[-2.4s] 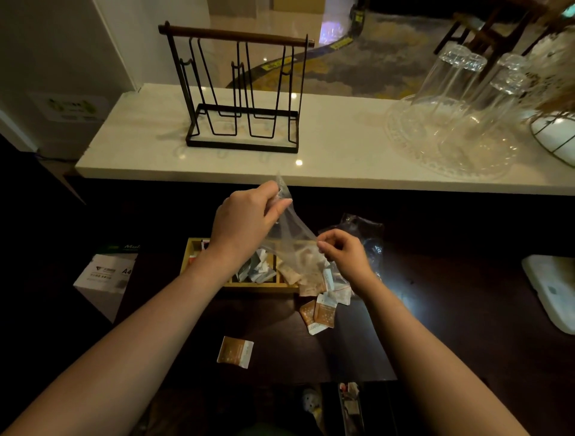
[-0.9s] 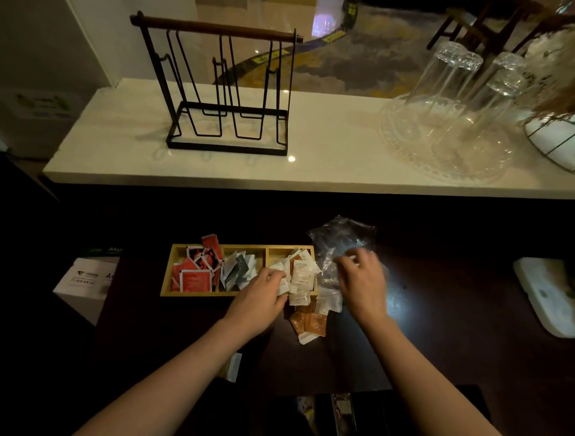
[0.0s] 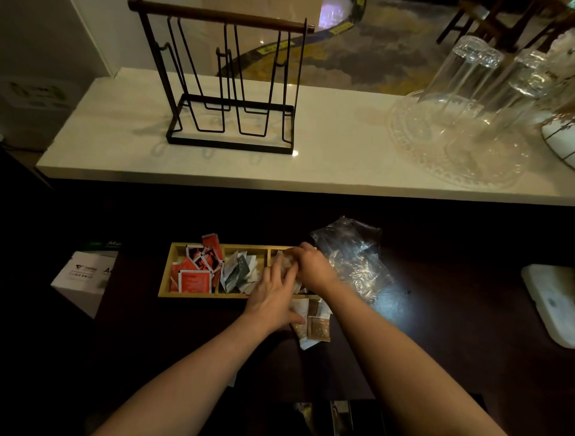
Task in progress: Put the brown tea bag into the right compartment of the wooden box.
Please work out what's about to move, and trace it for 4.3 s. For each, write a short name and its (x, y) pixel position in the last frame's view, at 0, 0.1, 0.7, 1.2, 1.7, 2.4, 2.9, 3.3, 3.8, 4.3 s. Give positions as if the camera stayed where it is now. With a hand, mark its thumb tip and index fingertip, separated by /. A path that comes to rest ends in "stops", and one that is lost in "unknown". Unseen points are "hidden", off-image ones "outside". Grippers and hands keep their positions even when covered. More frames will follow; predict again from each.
left hand: (305, 315)/(295, 257) (304, 307)/(294, 255) (282, 296)/(287, 255) (282, 288)/(301, 246) (276, 279)/(289, 244) (220, 252)/(221, 234) (213, 278)/(211, 255) (215, 266)/(207, 252) (215, 280)/(219, 256) (225, 290)/(218, 260)
right hand: (292, 264)/(286, 250) (294, 265)/(285, 252) (312, 267)/(306, 249) (324, 272)/(321, 260) (317, 271)/(317, 262) (261, 269)/(260, 253) (237, 283)/(222, 260) (231, 287)/(215, 271) (242, 274)/(235, 261) (269, 290)/(265, 279)

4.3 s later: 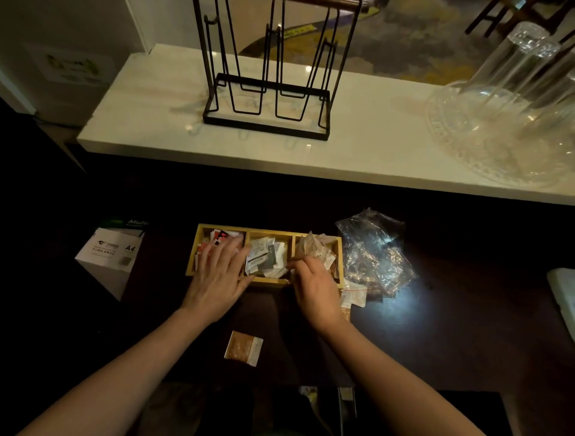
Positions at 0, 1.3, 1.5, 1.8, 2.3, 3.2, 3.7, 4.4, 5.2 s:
bunch of brown and white tea bags: (352, 296) (333, 313) (332, 315) (329, 314) (323, 322) (318, 323) (291, 324) (294, 329) (288, 320)
left hand: (252, 273)/(246, 243) (326, 308)/(326, 300) (322, 306)/(319, 298) (309, 305)/(306, 299) (305, 299)/(312, 296) (302, 295)/(307, 290) (282, 312)/(279, 291) (285, 318)/(288, 303) (278, 311)/(284, 293)
right hand: (295, 276)/(292, 265) (325, 303)/(345, 288) (323, 307)/(341, 291) (325, 309)/(337, 295) (324, 309)/(328, 307) (312, 304)/(316, 298) (320, 336)/(333, 314) (306, 314)/(311, 307) (315, 301)/(326, 296)

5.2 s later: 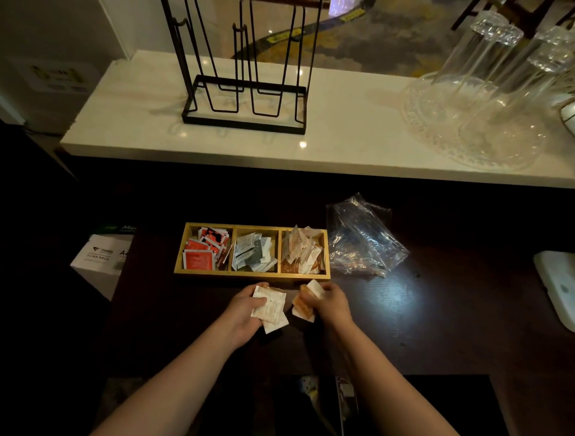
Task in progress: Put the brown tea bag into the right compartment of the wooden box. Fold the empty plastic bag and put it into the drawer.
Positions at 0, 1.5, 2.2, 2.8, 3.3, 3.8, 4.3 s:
clear plastic bags: (365, 238) (365, 238) (365, 238) (365, 238) (358, 234) (355, 235) (351, 237)
bunch of brown and white tea bags: (270, 308) (307, 245) (318, 249) stops
left hand: (266, 304)/(271, 286) (303, 264)/(307, 236) (311, 259)/(313, 233) (315, 260)/(322, 237) (321, 244)/(322, 228) (310, 280)/(320, 249) (319, 276)/(334, 256)
right hand: (301, 292)/(312, 288) (315, 242)/(317, 240) (338, 251)/(335, 243) (355, 244)/(350, 239) (380, 236)/(386, 249) (350, 247)/(384, 251) (351, 248)/(362, 253)

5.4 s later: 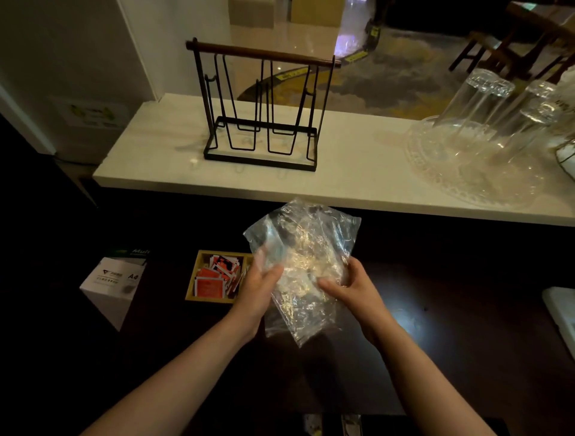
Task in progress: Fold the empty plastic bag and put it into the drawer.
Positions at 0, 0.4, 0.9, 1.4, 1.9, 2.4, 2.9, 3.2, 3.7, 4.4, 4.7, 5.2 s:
clear plastic bags: (303, 268) (297, 281) (286, 283) (287, 283) (283, 279) (285, 296) (284, 310) (283, 294) (287, 281) (293, 299) (305, 267) (409, 329)
left hand: (284, 264)/(272, 236) (272, 272)/(290, 267) (271, 273)/(282, 271) (275, 273)/(276, 275) (268, 275)/(263, 285) (286, 297)/(279, 293) (281, 295)/(273, 265) (272, 288)/(279, 277) (254, 280)/(266, 261) (272, 302)/(274, 298) (286, 281)/(287, 278) (371, 328)/(372, 313)
right hand: (318, 281)/(332, 255) (320, 255)/(320, 261) (321, 254)/(318, 251) (335, 246)/(329, 245) (334, 254)/(333, 248) (282, 260)/(288, 259) (284, 239)/(289, 234) (350, 216)/(315, 241) (304, 282)/(298, 260) (317, 273)/(310, 266) (298, 313)/(297, 290) (386, 343)/(380, 338)

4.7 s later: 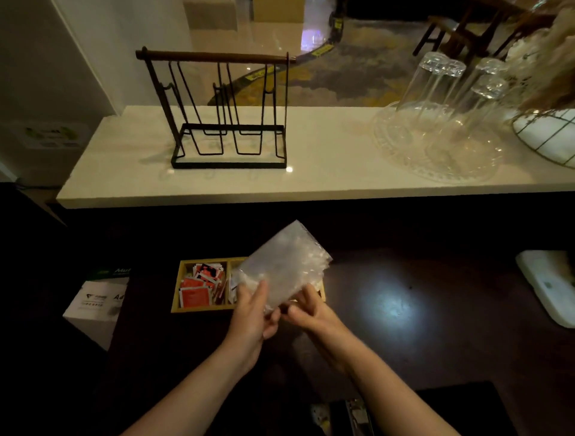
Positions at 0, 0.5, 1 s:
clear plastic bags: (285, 264) (393, 311) (453, 413)
left hand: (268, 281)/(270, 277) (358, 314)/(358, 300) (401, 347)/(409, 335)
right hand: (282, 310)/(281, 288) (375, 327)/(369, 323) (426, 421)/(418, 418)

